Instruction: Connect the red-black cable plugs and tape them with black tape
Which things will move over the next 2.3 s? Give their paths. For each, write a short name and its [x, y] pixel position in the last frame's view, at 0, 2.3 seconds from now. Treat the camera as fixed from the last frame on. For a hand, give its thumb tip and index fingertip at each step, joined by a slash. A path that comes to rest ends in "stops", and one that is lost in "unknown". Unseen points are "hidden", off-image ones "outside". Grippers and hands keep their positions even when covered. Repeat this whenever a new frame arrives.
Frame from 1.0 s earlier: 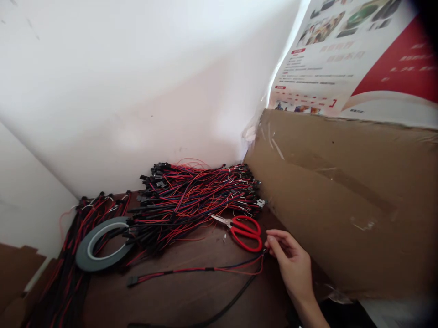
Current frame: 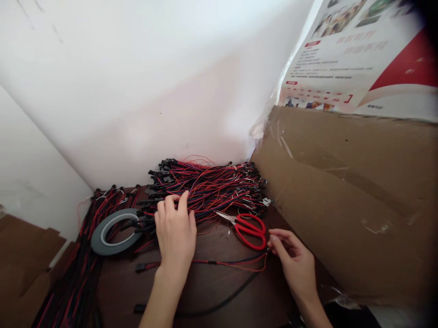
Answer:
red-black cable harness with plugs: [240, 262] [241, 287]
left hand: [188, 210]/[188, 194] [178, 311]/[189, 313]

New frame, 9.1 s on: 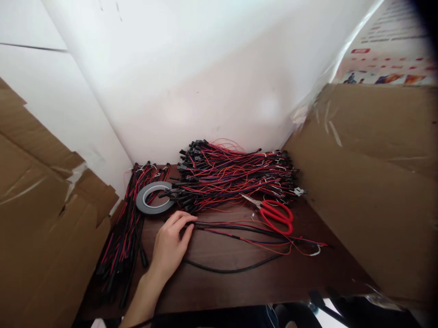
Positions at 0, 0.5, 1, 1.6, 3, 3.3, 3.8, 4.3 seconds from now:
red-black cable harness with plugs: [253, 230] [253, 231] [254, 231] [250, 230] [250, 239] [248, 239] [244, 239] [242, 238]
left hand: [191, 224]/[198, 221] [190, 223]/[199, 221] [188, 222]/[195, 215] [193, 224]/[196, 223] [201, 231]/[202, 237] [200, 231]/[200, 238] stops

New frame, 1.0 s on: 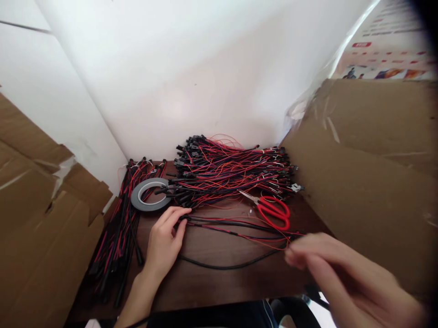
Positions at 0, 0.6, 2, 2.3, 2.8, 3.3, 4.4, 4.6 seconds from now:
red-black cable harness with plugs: [252, 227] [248, 226] [248, 235] [246, 235] [242, 236] [240, 234] [250, 222] [244, 221]
left hand: [185, 219]/[192, 212] [191, 221]/[194, 220] [198, 228]/[199, 234] [198, 228]/[198, 235] [199, 228]/[200, 236] [199, 227]/[200, 238] [221, 209]/[225, 206] [223, 210]/[226, 208]

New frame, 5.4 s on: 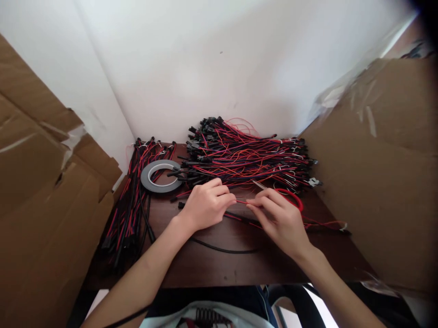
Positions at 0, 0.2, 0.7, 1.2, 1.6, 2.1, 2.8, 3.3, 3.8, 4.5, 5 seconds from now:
red-black cable harness with plugs: [252, 209] [254, 209] [254, 208] [256, 202] [258, 201] [259, 201] [257, 200] [255, 199] [253, 203] stops
left hand: [237, 200]/[233, 202] [237, 201]/[233, 203] [238, 201]/[237, 206] [236, 200]/[239, 193] [239, 198]/[241, 195] [236, 196]/[239, 194] [237, 198]/[241, 195] [236, 199]/[240, 196] stops
right hand: [250, 205]/[248, 208] [257, 206]/[254, 209] [255, 202]/[254, 208] [256, 198]/[257, 206] [259, 199]/[260, 207] [259, 199]/[260, 207] [259, 199]/[258, 202] [255, 199]/[255, 201] [251, 203]/[252, 207] [254, 201]/[253, 202] [248, 201]/[251, 201]

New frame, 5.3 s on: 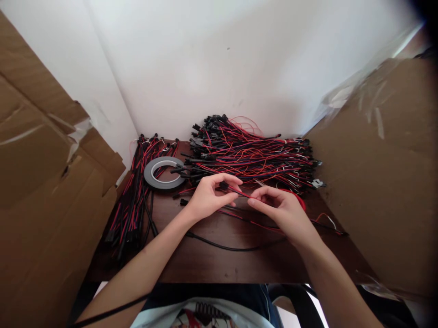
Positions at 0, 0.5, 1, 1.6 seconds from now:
right hand: [247, 199]/[250, 200] [246, 196]/[249, 199] [249, 193]/[252, 197] [254, 193]/[249, 197]

